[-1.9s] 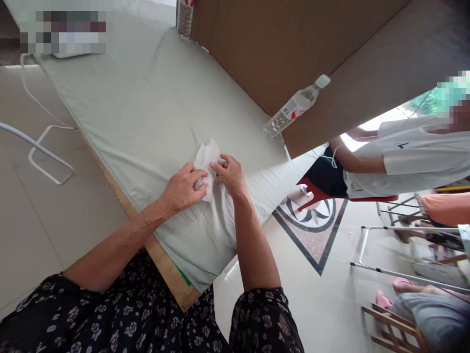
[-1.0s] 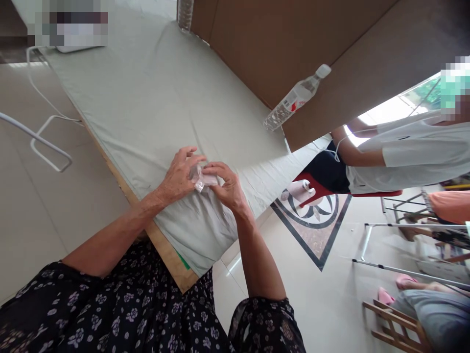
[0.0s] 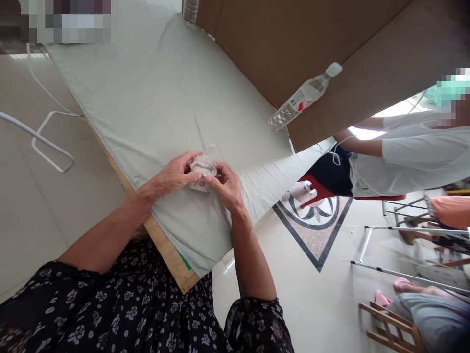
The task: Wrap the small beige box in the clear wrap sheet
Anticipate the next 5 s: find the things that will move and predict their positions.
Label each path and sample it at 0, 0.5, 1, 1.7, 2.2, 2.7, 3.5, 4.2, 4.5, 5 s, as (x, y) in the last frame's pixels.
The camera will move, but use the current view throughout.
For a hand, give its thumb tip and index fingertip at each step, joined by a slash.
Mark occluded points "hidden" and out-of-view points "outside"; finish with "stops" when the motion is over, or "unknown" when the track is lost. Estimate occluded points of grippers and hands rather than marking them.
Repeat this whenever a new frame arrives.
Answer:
left hand: (202, 174)/(205, 155) (202, 176)/(201, 156) (200, 175)/(204, 155) (201, 167)/(201, 154) (199, 167)/(201, 154) (196, 165)/(197, 151) (193, 159)/(194, 150) (188, 160)/(190, 151) (192, 163)/(192, 153) (198, 184)/(199, 153)
right hand: (206, 174)/(206, 164) (207, 170)/(205, 169) (202, 155)/(203, 158) (205, 168)/(201, 168) (202, 180)/(198, 172) (201, 178)/(197, 171) (202, 181)/(207, 167) (217, 178)/(214, 174) (218, 177)/(216, 180) (208, 170)/(205, 170)

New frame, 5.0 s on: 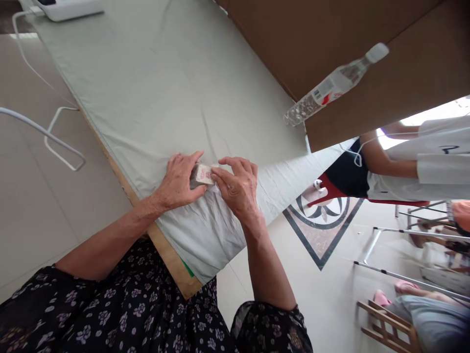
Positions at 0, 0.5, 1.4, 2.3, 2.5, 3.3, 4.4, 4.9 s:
small beige box: (204, 176) (205, 169) (198, 186) (205, 179) (209, 170) (211, 170) (268, 176) (266, 176)
clear wrap sheet: (205, 176) (207, 165) (209, 166) (219, 163) (219, 156) (215, 154) (207, 169) (206, 171)
left hand: (204, 186)/(205, 152) (202, 179)/(206, 142) (206, 173)/(207, 151) (190, 160)/(189, 162) (176, 151)/(175, 153) (200, 149)/(201, 148) (184, 169)/(181, 162) (197, 168)/(201, 158)
right hand: (214, 172)/(211, 172) (222, 147)/(219, 150) (213, 158)/(222, 159) (243, 157)/(240, 158) (246, 155)/(245, 153) (224, 183)/(215, 179) (262, 176)/(274, 164) (207, 166)/(213, 150)

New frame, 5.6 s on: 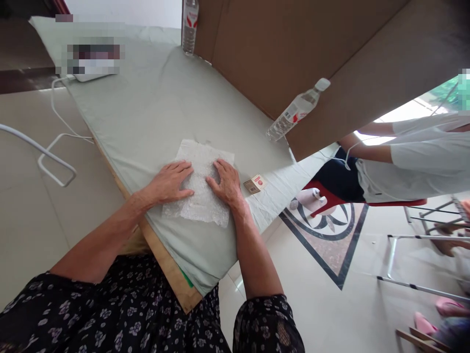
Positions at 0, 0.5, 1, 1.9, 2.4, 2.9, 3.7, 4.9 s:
small beige box: (255, 184) (256, 183) (200, 180) (202, 185) (201, 183) (201, 185) (202, 185) (197, 187)
clear wrap sheet: (201, 182) (200, 180) (200, 178) (200, 180) (200, 180) (201, 178) (205, 170) (204, 173)
left hand: (192, 190)/(194, 171) (191, 195)/(194, 168) (190, 197)/(195, 172) (189, 198)/(195, 172) (190, 191)/(193, 160) (181, 208)/(186, 203) (201, 182)/(196, 184) (179, 179)/(180, 173)
right hand: (206, 177)/(210, 163) (250, 187)/(261, 175) (201, 190)/(201, 170) (204, 192)/(200, 175) (203, 194)/(207, 171) (205, 206)/(200, 209) (206, 183)/(210, 190) (197, 195)/(194, 188)

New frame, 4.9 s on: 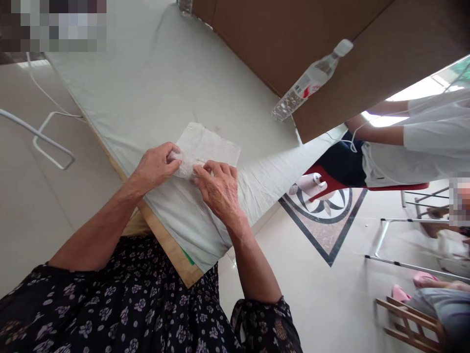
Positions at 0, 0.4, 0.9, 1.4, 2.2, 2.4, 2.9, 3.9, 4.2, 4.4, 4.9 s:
small beige box: (198, 170) (195, 166) (198, 171) (203, 174) (210, 179) (210, 178) (209, 176) (206, 173) (208, 173) (207, 174) (205, 176)
clear wrap sheet: (205, 154) (202, 153) (210, 152) (216, 155) (216, 160) (215, 159) (212, 154) (211, 158) (212, 153) (211, 155) (210, 163)
left hand: (178, 161)/(179, 155) (175, 161)/(167, 152) (187, 161)/(181, 163) (193, 169)/(202, 172) (203, 172)/(204, 172) (203, 172)/(206, 172) (204, 172)/(207, 173) (204, 173)/(205, 162) (204, 174)/(212, 166) (206, 173)/(209, 168) (204, 172)/(200, 146)
right hand: (197, 178)/(194, 170) (196, 174)/(194, 172) (195, 171)/(195, 167) (208, 178)/(201, 182) (215, 175)/(234, 158) (218, 176)/(231, 155) (210, 169)/(219, 151) (222, 163)/(226, 152) (207, 153)/(214, 150) (209, 154)/(215, 157) (212, 161)/(207, 162)

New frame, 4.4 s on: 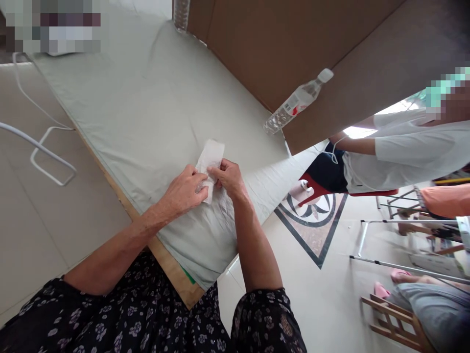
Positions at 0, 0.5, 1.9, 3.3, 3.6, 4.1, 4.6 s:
small beige box: (205, 185) (204, 188) (199, 194) (196, 188) (199, 181) stops
clear wrap sheet: (209, 168) (209, 176) (200, 186) (196, 187) (200, 180) stops
left hand: (205, 186)/(207, 180) (203, 184)/(199, 159) (206, 188)/(206, 182) (192, 179)/(196, 164) (195, 176)/(198, 158) (193, 176)/(194, 160) (192, 178)/(194, 161)
right hand: (208, 166)/(213, 169) (211, 175)/(206, 175) (206, 184)/(204, 187) (196, 194)/(192, 183) (201, 186)/(196, 174) (212, 183)/(218, 166) (195, 186)/(204, 166)

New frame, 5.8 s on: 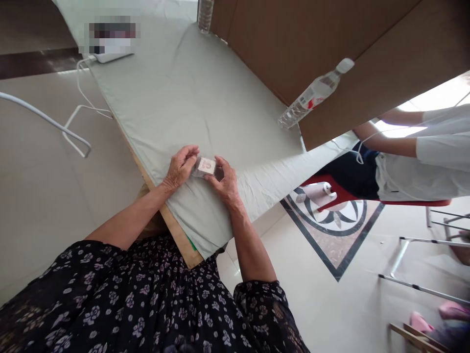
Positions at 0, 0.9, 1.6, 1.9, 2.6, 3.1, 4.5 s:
small beige box: (206, 167) (207, 165) (207, 168) (209, 172) (207, 176) (215, 172) (216, 165)
clear wrap sheet: (206, 168) (208, 166) (207, 166) (215, 158) (211, 163) (224, 159) (223, 164)
left hand: (195, 157)/(199, 148) (198, 162)/(204, 148) (206, 166)/(205, 149) (210, 173)/(207, 144) (207, 166)/(210, 153) (200, 154)/(197, 157) (205, 173)/(212, 160)
right hand: (203, 174)/(212, 157) (206, 172)/(215, 157) (215, 148)/(213, 153) (228, 124)/(226, 130) (214, 157)/(217, 161) (245, 152)/(244, 154) (214, 174)/(219, 155)

